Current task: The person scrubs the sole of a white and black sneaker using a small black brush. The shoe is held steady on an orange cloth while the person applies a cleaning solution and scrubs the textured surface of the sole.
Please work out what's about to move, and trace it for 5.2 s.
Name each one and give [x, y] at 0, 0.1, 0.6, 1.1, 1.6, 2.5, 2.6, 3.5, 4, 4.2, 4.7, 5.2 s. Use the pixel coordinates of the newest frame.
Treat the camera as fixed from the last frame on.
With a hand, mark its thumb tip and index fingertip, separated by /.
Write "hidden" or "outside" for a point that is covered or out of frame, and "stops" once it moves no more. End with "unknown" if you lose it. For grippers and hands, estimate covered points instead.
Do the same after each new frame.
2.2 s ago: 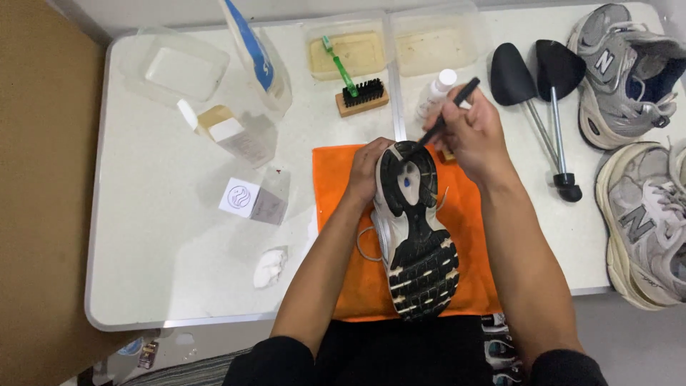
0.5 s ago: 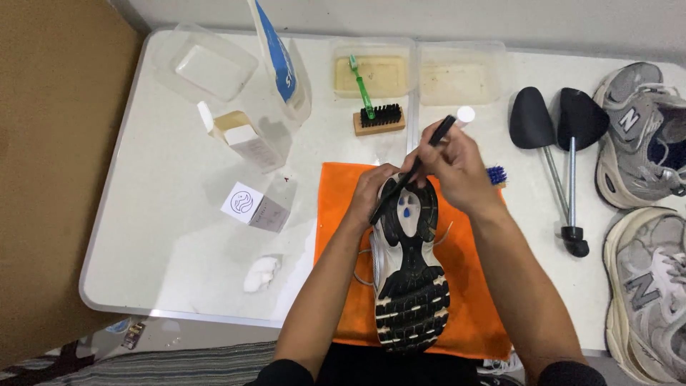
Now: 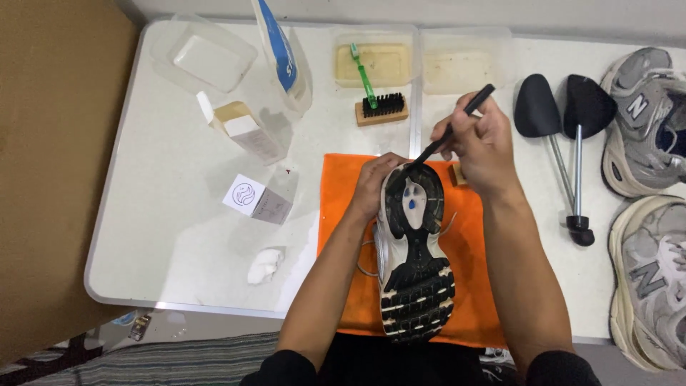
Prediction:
black toothbrush: [447, 134] [427, 155] [442, 153] [461, 129] [448, 142] [458, 138] [417, 176] [427, 146] [454, 138] [443, 145] [456, 131] [445, 149]
right hand: [449, 112]/[451, 112] [426, 136]/[431, 132] [447, 134]/[448, 141] [484, 98]/[483, 98] [451, 124]/[452, 123] [472, 117]/[471, 117] [416, 154]/[414, 153] [424, 131]/[427, 136] [462, 112]/[463, 116] [448, 122]/[450, 122] [472, 104]/[471, 106] [452, 124]/[454, 126]

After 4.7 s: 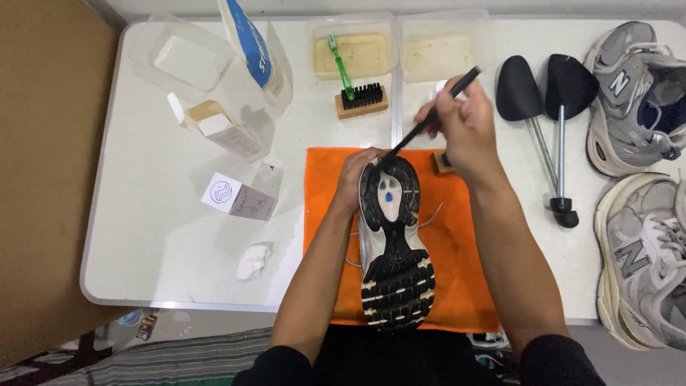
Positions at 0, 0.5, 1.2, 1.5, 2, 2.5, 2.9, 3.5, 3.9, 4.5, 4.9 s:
black toothbrush: [429, 119] [420, 137] [420, 143] [419, 146] [423, 144] [400, 174] [427, 133] [411, 152] [399, 181] [395, 216] [400, 208]
right hand: [441, 90]/[443, 93] [426, 112]/[428, 114] [428, 118]/[430, 121] [424, 124]/[429, 125] [429, 122]/[431, 123] [399, 152]/[402, 148] [440, 111]/[441, 110] [414, 137]/[416, 134] [398, 162]/[398, 162] [402, 179]/[404, 176] [403, 192]/[405, 185]

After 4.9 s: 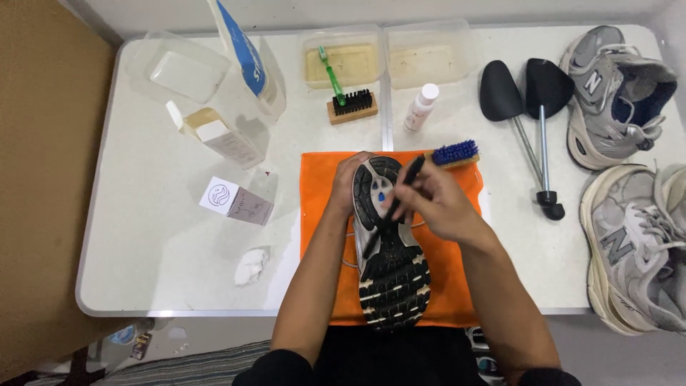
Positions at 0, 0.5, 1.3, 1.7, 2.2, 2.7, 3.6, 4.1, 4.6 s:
black toothbrush: [393, 206] [385, 200] [416, 164] [444, 140] [445, 156] [433, 159] [443, 158] [458, 170] [471, 184]
right hand: [396, 190]/[397, 184] [388, 181]/[390, 179] [435, 140]/[438, 141] [463, 121]/[470, 125] [477, 139]/[484, 148] [459, 143]/[462, 152] [475, 143]/[478, 152] [490, 157]/[494, 166] [501, 173]/[506, 182]

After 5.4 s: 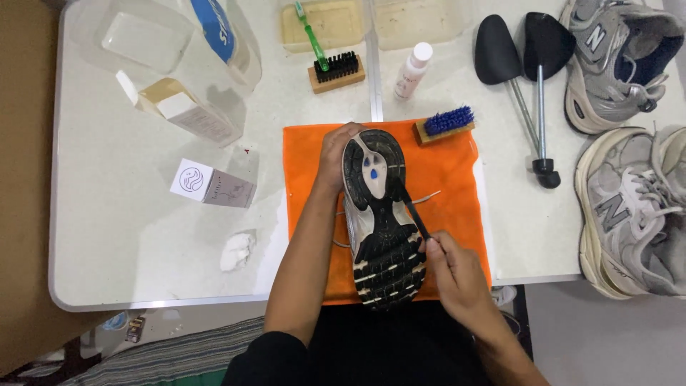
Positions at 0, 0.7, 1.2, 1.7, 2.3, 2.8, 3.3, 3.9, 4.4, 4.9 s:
black toothbrush: [424, 234] [428, 227] [433, 238] [438, 213] [440, 218] [458, 180] [438, 165] [474, 131] [443, 219] [442, 223]
right hand: [430, 243]/[421, 253] [435, 230]/[419, 249] [438, 242]/[429, 265] [443, 213]/[431, 236] [446, 220]/[443, 244] [468, 184]/[462, 185] [447, 164]/[449, 163] [503, 115]/[519, 118] [454, 227]/[451, 219] [451, 227]/[445, 223]

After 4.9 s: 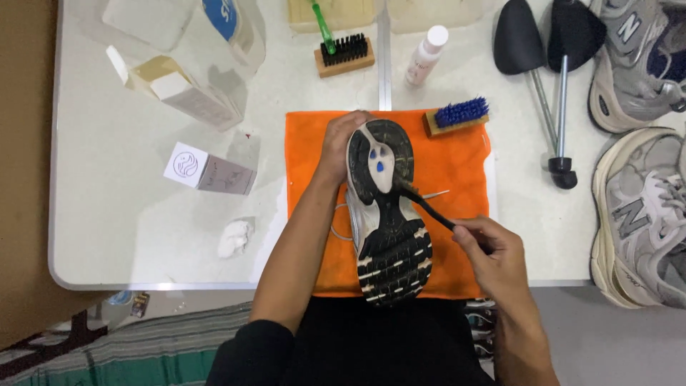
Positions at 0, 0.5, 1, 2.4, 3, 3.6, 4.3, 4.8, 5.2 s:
black toothbrush: [445, 221] [420, 173] [416, 160] [437, 107] [415, 164] [431, 163] [443, 138] [458, 138] [446, 159]
right hand: [454, 226]/[448, 220] [430, 172]/[430, 168] [423, 159]/[426, 153] [453, 83]/[463, 89] [417, 139]/[430, 136] [431, 151]/[432, 148] [442, 119]/[450, 118] [463, 121]/[469, 120] [451, 139]/[455, 142]

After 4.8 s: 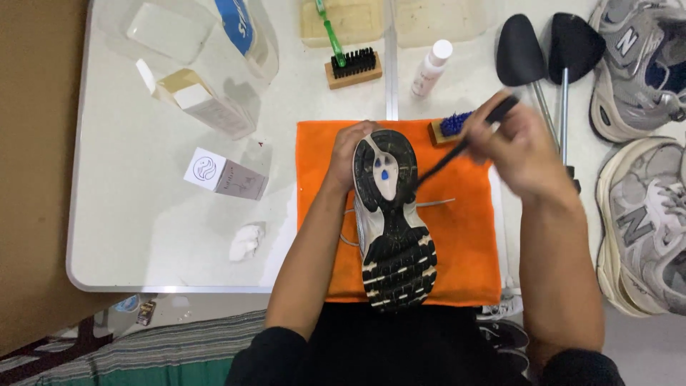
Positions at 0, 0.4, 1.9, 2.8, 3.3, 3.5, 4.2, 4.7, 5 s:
black toothbrush: [463, 145] [452, 165] [438, 146] [447, 159] [413, 160] [396, 157] [399, 135] [433, 145] [435, 168]
right hand: [468, 129]/[473, 128] [456, 146]/[460, 149] [436, 131]/[438, 125] [459, 136]/[460, 136] [406, 157]/[407, 147] [388, 151]/[385, 137] [392, 133]/[393, 111] [427, 136]/[434, 126] [433, 152]/[440, 144]

